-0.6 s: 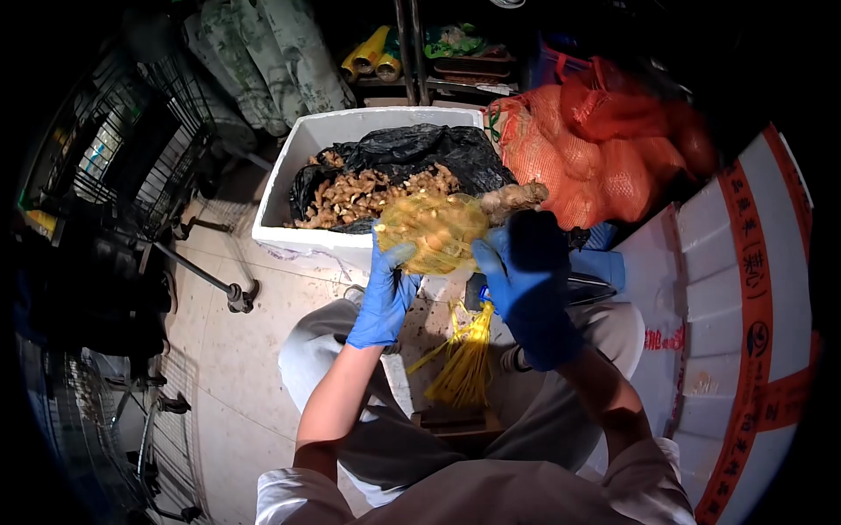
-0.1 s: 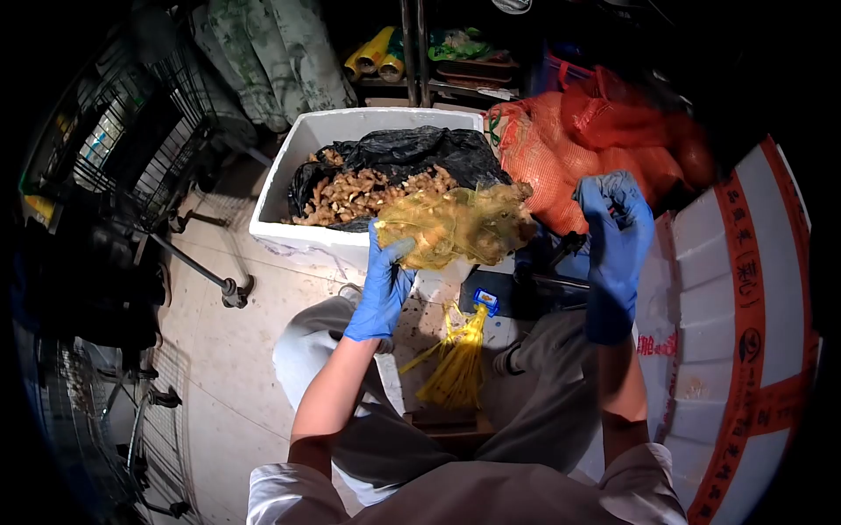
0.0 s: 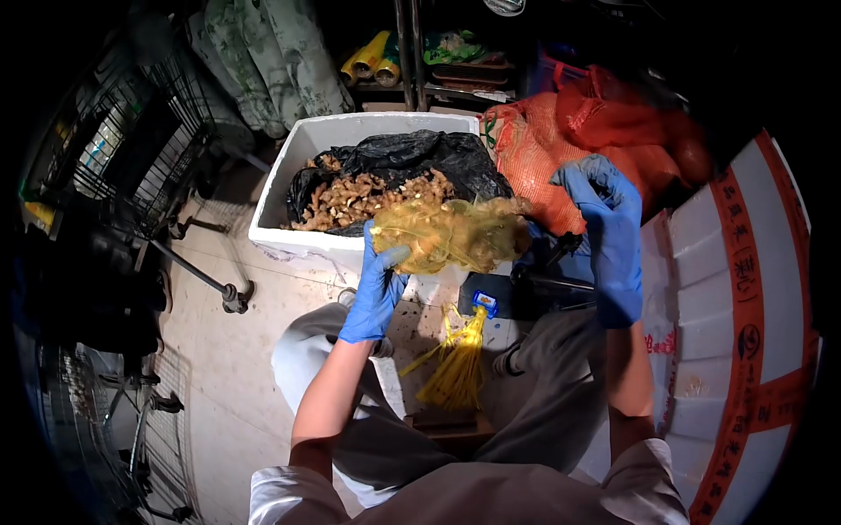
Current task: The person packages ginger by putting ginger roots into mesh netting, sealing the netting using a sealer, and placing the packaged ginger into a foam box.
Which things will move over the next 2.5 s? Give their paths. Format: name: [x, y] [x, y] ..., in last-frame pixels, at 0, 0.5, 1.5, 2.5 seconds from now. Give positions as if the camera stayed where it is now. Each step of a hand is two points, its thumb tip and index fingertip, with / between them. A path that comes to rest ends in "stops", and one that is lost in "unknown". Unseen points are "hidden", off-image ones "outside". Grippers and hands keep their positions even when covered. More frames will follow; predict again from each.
yellow mesh bag of ginger: [449, 234] [450, 287] [408, 295] [435, 253]
left hand: [402, 252]/[386, 214] [395, 283]/[402, 245] [370, 257]/[397, 237] [368, 259]/[399, 224]
right hand: [575, 177]/[569, 186] [518, 271]/[510, 254] [539, 248]/[531, 240] [548, 264]/[545, 266]

